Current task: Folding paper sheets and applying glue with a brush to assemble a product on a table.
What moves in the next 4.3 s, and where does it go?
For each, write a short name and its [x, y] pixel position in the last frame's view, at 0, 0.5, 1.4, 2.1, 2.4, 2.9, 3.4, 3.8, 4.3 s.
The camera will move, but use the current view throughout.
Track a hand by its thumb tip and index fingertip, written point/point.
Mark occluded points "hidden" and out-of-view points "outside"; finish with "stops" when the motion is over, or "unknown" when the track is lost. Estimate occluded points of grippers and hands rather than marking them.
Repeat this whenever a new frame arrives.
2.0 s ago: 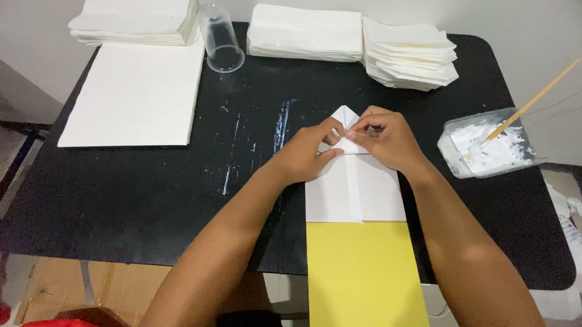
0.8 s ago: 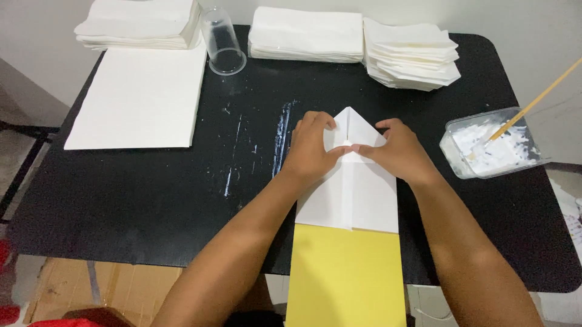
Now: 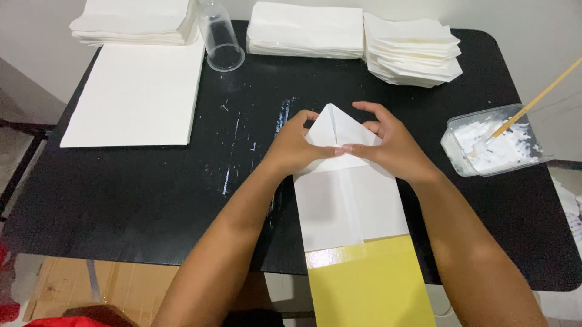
white folded paper bag on yellow card insert: [353, 216] [350, 211] [345, 221] [345, 219] [345, 218] [343, 223] [348, 217] [348, 216] [351, 212]
left hand: [341, 150]/[320, 121] [335, 135]/[313, 116] [324, 128]/[315, 108] [323, 133]/[319, 132] [322, 133]/[318, 131] [325, 135]/[329, 124] [319, 137]/[321, 123] [324, 133]/[325, 119] [318, 136]/[325, 122]
right hand: [347, 152]/[352, 108] [344, 148]/[351, 108] [328, 158]/[331, 121] [332, 158]/[332, 138] [335, 157]/[345, 129] [332, 162]/[348, 130] [339, 152]/[360, 121] [339, 147]/[362, 118] [348, 142]/[372, 116]

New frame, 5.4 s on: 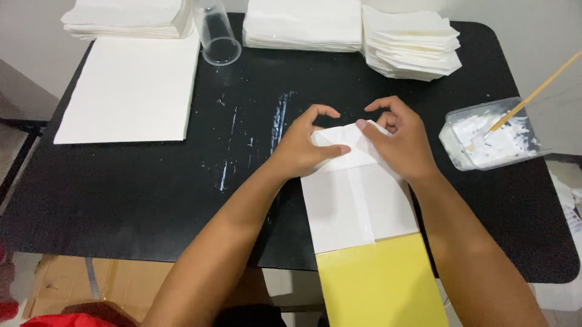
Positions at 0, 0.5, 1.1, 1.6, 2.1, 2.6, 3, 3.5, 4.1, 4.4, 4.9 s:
white folded paper bag on yellow card insert: [360, 216] [360, 218] [360, 214] [357, 210] [356, 208] [354, 203] stops
long wooden glue brush: [533, 94] [533, 94] [533, 94] [533, 94] [566, 79] outside outside [576, 104] [477, 112] [469, 115] [480, 118]
left hand: [344, 150]/[337, 117] [331, 130]/[332, 113] [340, 175]/[342, 116] [335, 179]/[341, 156] [336, 174]/[348, 149] [338, 181]/[344, 146] [343, 167]/[353, 145] [342, 165]/[349, 159] [336, 164]/[344, 154] [335, 165]/[342, 152] [336, 164]/[339, 155]
right hand: [364, 125]/[370, 109] [353, 138]/[362, 114] [366, 127]/[372, 111] [490, 66]/[495, 63] [561, 72]/[552, 78] outside outside outside [455, 113]/[452, 112] [445, 119]/[437, 120] [452, 119]/[452, 119]

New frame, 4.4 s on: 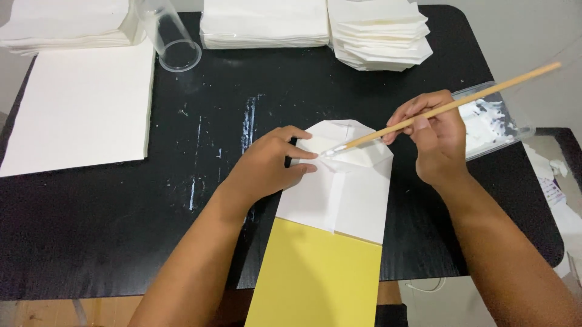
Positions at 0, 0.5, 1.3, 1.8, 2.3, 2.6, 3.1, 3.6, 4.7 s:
long wooden glue brush: [441, 109] [452, 111] [470, 114] [460, 119] [458, 135] [469, 130] [470, 123] [453, 97] [549, 97]
left hand: [309, 172]/[315, 157] [310, 170]/[314, 159] [329, 189]/[349, 159] [333, 192]/[336, 163] [332, 193]/[338, 165] [332, 192]/[338, 165] [332, 192]/[339, 165] [332, 192]/[338, 164] [328, 191]/[339, 155]
right hand: [417, 114]/[410, 115] [424, 113]/[424, 114] [463, 106]/[460, 108] [440, 117]/[438, 117] [430, 139]/[425, 137] [460, 120]/[460, 125] [451, 125]/[445, 125] [426, 104]/[425, 100] [554, 72]/[561, 68]

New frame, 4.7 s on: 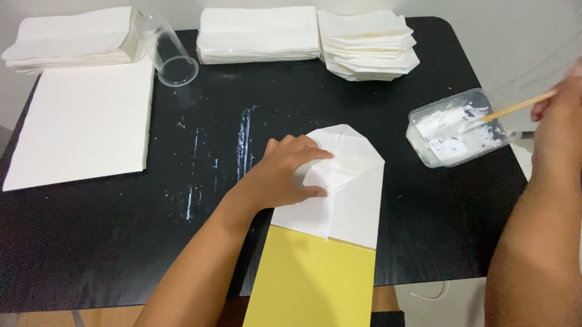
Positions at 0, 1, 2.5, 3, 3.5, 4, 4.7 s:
long wooden glue brush: [532, 101] [495, 86] stops
left hand: [323, 197]/[332, 162] [326, 161]/[322, 140] [325, 173]/[322, 147] [323, 157]/[320, 146] [328, 158]/[333, 152] [330, 159]/[335, 143] [329, 148]/[335, 129]
right hand: [536, 76]/[543, 73] [344, 172]/[352, 136] [347, 161]/[340, 155] [342, 160]/[339, 143] [342, 162]/[341, 136] [344, 164]/[341, 137] [350, 159]/[344, 134]

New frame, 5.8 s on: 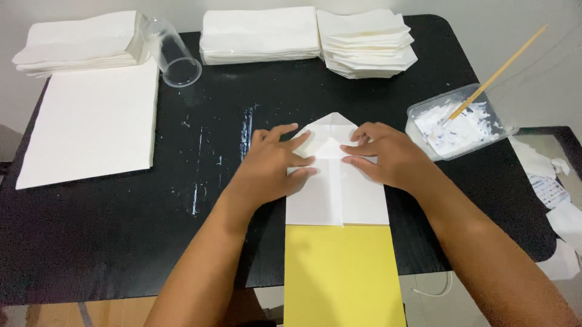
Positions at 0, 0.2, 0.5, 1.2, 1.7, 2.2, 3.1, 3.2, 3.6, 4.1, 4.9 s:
long wooden glue brush: [491, 79] [491, 79] [491, 79] [491, 79] [491, 79] [491, 79] [555, 86] [551, 75] [538, 61] [572, 85] [522, 69]
left hand: [310, 173]/[311, 165] [318, 170]/[320, 143] [326, 171]/[320, 146] [316, 169]/[309, 151] [332, 181]/[324, 152] [311, 166]/[310, 159] [311, 162]/[309, 151] [312, 162]/[309, 157] [314, 164]/[310, 157] [314, 165]/[310, 160] [309, 168]/[310, 159]
right hand: [348, 159]/[344, 151] [347, 164]/[344, 146] [350, 158]/[350, 151] [345, 163]/[339, 148] [350, 161]/[347, 153] [385, 111]/[395, 122] outside [551, 70]/[564, 70] [515, 76]/[526, 72] outside [508, 76]/[506, 71]

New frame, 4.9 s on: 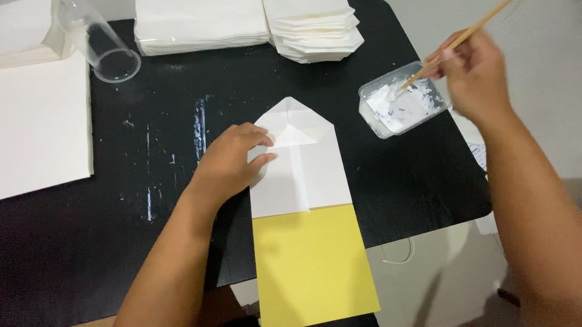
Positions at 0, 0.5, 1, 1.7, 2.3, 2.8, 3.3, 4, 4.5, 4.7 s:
long wooden glue brush: [455, 44] [400, 23] [379, 40] [353, 59] [351, 56] [349, 51] [359, 52] [366, 53] [364, 54] [379, 53]
left hand: [272, 156]/[271, 147] [288, 164]/[282, 132] [310, 166]/[290, 129] [304, 168]/[289, 132] [304, 166]/[289, 133] [304, 157]/[289, 123] [314, 155]/[296, 120] stops
right hand: [444, 51]/[442, 47] [415, 3]/[407, 10] [342, 52]/[350, 48] [314, 81]/[317, 68] [313, 77]/[315, 66] [315, 71]/[318, 62] [322, 70]/[326, 57] [329, 65]/[335, 54] [327, 69]/[330, 60] [337, 65]/[342, 56]

